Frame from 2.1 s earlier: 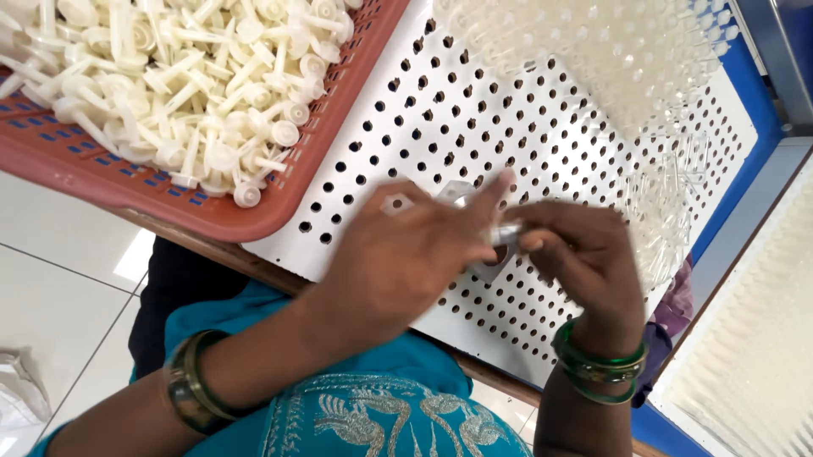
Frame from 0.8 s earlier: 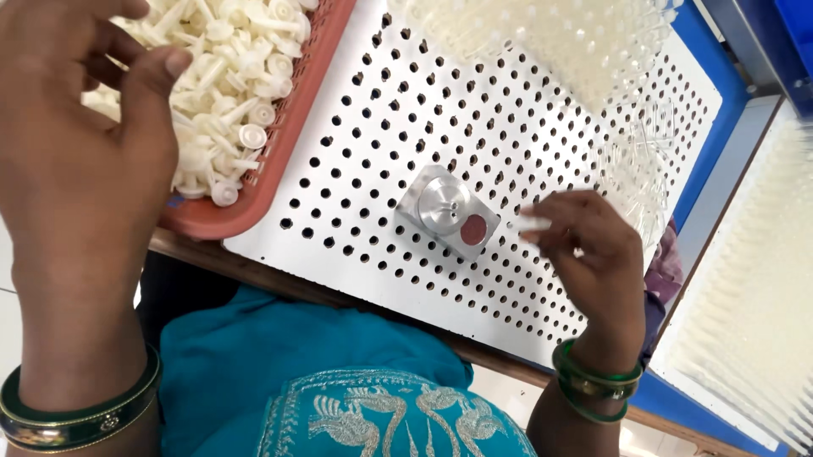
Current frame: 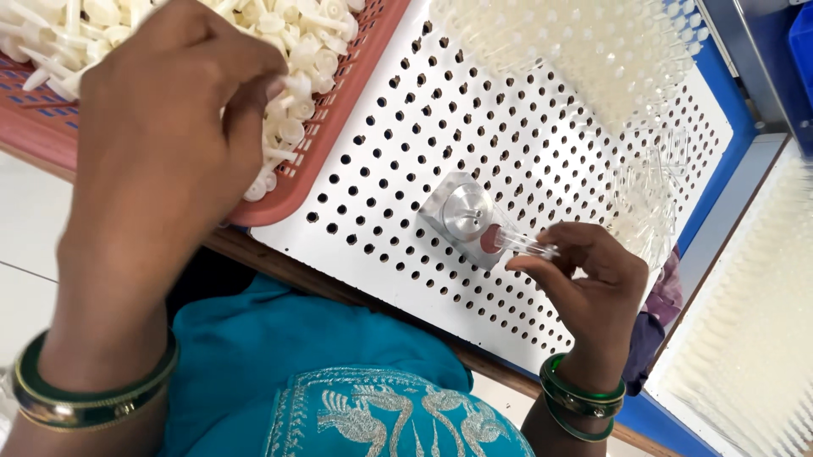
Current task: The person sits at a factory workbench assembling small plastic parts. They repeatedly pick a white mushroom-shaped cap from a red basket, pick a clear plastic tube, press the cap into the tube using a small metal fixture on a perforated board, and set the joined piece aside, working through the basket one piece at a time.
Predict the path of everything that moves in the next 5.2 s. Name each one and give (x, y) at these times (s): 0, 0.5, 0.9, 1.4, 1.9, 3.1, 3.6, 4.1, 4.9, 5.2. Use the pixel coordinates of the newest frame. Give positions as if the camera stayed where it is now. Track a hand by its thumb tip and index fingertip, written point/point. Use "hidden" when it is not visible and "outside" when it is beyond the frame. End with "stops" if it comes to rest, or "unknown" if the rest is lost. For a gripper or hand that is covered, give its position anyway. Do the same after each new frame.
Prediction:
clear plastic tube: (526, 245) (528, 236) (532, 246) (600, 85) hidden hidden hidden hidden hidden hidden
white mushroom-shaped cap: (282, 84) (505, 237) (520, 245) (569, 79) hidden hidden hidden hidden hidden hidden
clear plastic tube: hidden hidden hidden hidden hidden (533, 240) (521, 240) (543, 192) hidden hidden
white mushroom-shaped cap: hidden hidden hidden hidden (256, 69) (439, 185) (502, 236) (522, 195) hidden hidden
left hand: (271, 93)/(283, 78) (487, 242)/(497, 229) (505, 256)/(512, 244) (237, 75)/(196, 16) (244, 112)/(240, 106) (427, 192)/(446, 170) (490, 245)/(494, 230) (467, 201)/(464, 171) (255, 135)/(245, 116) (220, 90)/(227, 82)
right hand: (517, 257)/(545, 236) (528, 238)/(531, 223) (560, 240)/(522, 232) (575, 90)/(602, 73) (626, 210)/(653, 202) (518, 251)/(535, 235) (532, 244)/(532, 230) (566, 193)/(554, 185) (607, 292)/(621, 285) (596, 286)/(606, 277)

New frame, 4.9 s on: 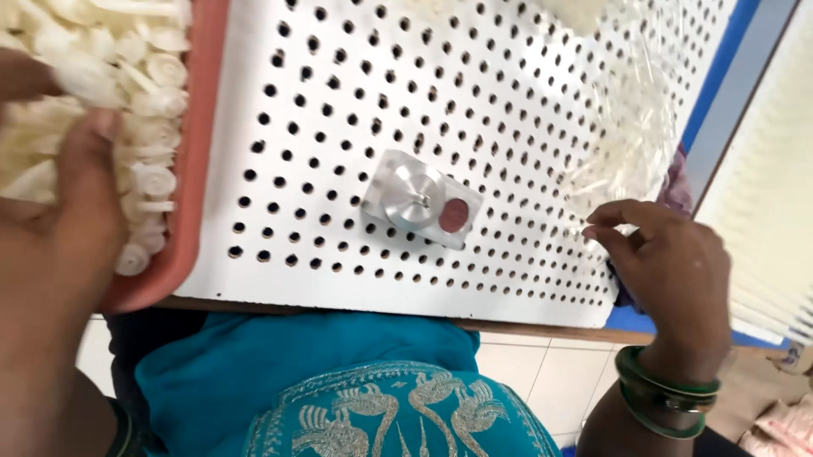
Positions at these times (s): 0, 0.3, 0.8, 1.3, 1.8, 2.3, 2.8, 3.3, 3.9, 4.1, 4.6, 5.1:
clear plastic tube: hidden (575, 212) (483, 206) (493, 203) (472, 199) (461, 212) (565, 18) hidden hidden hidden hidden hidden
white mushroom-shaped cap: (84, 81) (89, 80) (100, 78) (373, 198) (427, 212) (445, 216) (527, 18) hidden hidden hidden hidden hidden
clear plastic tube: hidden hidden hidden hidden hidden hidden hidden (603, 204) (557, 207) (489, 211) (490, 210) (483, 223)
white mushroom-shaped cap: hidden hidden hidden hidden hidden hidden hidden (63, 95) (35, 33) (20, 36) outside (449, 244)
left hand: (89, 140)/(72, 114) (10, 89)/(35, 71) (113, 100)/(76, 90) (383, 209)/(383, 166) (414, 228)/(420, 175) (399, 240)/(420, 199) (85, 118)/outside (78, 143)/(71, 123) (56, 117)/(47, 91) (22, 80)/outside (5, 136)/outside (424, 257)/(445, 191)
right hand: (584, 223)/(600, 212) (572, 218)/(583, 206) (480, 217)/(484, 192) (484, 217)/(493, 191) (487, 188)/(479, 180) (488, 202)/(467, 192) (551, 30)/(570, 7) (606, 204)/(623, 190) (561, 222)/(561, 197) (509, 221)/(494, 194) (499, 226)/(508, 203) (496, 223)/(485, 209)

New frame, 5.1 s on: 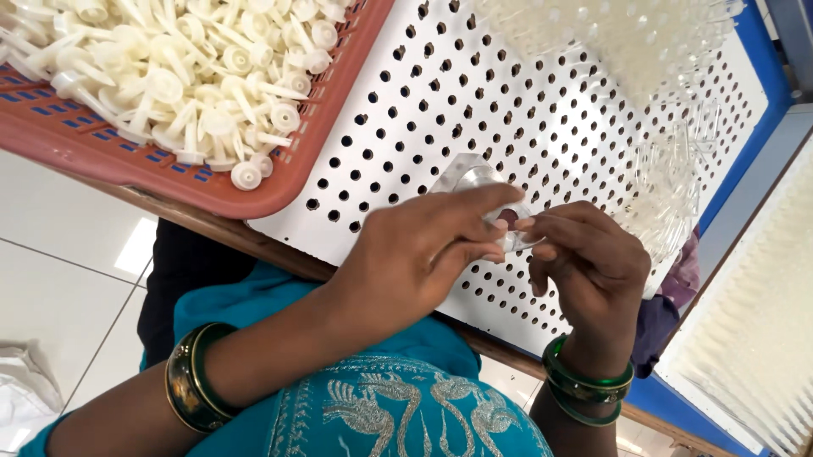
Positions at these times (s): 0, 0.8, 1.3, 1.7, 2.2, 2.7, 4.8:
clear plastic tube: (530, 237) (614, 78) hidden hidden hidden hidden hidden
white mushroom-shaped cap: (507, 239) (582, 76) hidden hidden hidden hidden hidden
clear plastic tube: hidden hidden hidden (638, 230) (560, 239) (541, 235) hidden
white mushroom-shaped cap: hidden hidden hidden hidden (209, 16) (453, 171) hidden
left hand: (481, 248)/(514, 192) (222, 72)/outside (188, 99)/(193, 103) (155, 53)/(166, 47) (228, 27)/outside (457, 179)/(469, 115) (229, 61)/(232, 52)
right hand: (542, 239)/(534, 226) (604, 84)/(624, 65) (662, 264)/(674, 260) (631, 234)/(639, 221) (568, 251)/(566, 225) (528, 252)/(548, 233) (592, 243)/(599, 233)

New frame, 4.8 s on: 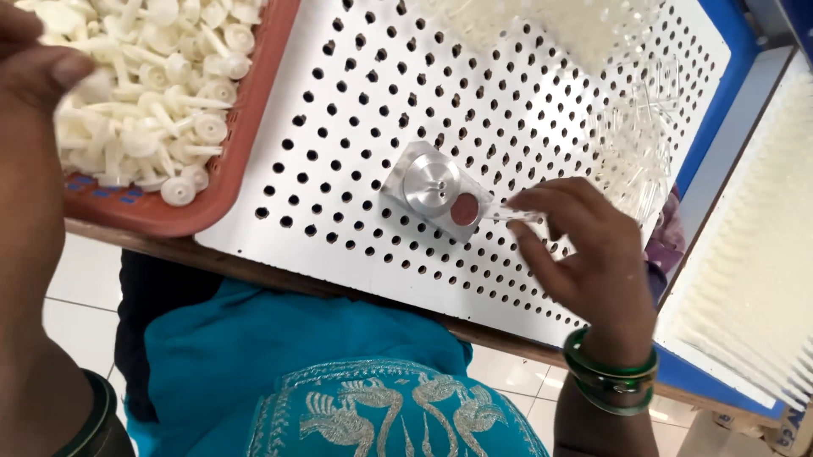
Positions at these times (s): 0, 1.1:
clear plastic tube: (514, 215) (480, 203)
white mushroom-shaped cap: (89, 85) (429, 217)
left hand: (60, 81)/(67, 71) (421, 235)/(430, 213)
right hand: (521, 213)/(526, 202) (486, 211)/(484, 193)

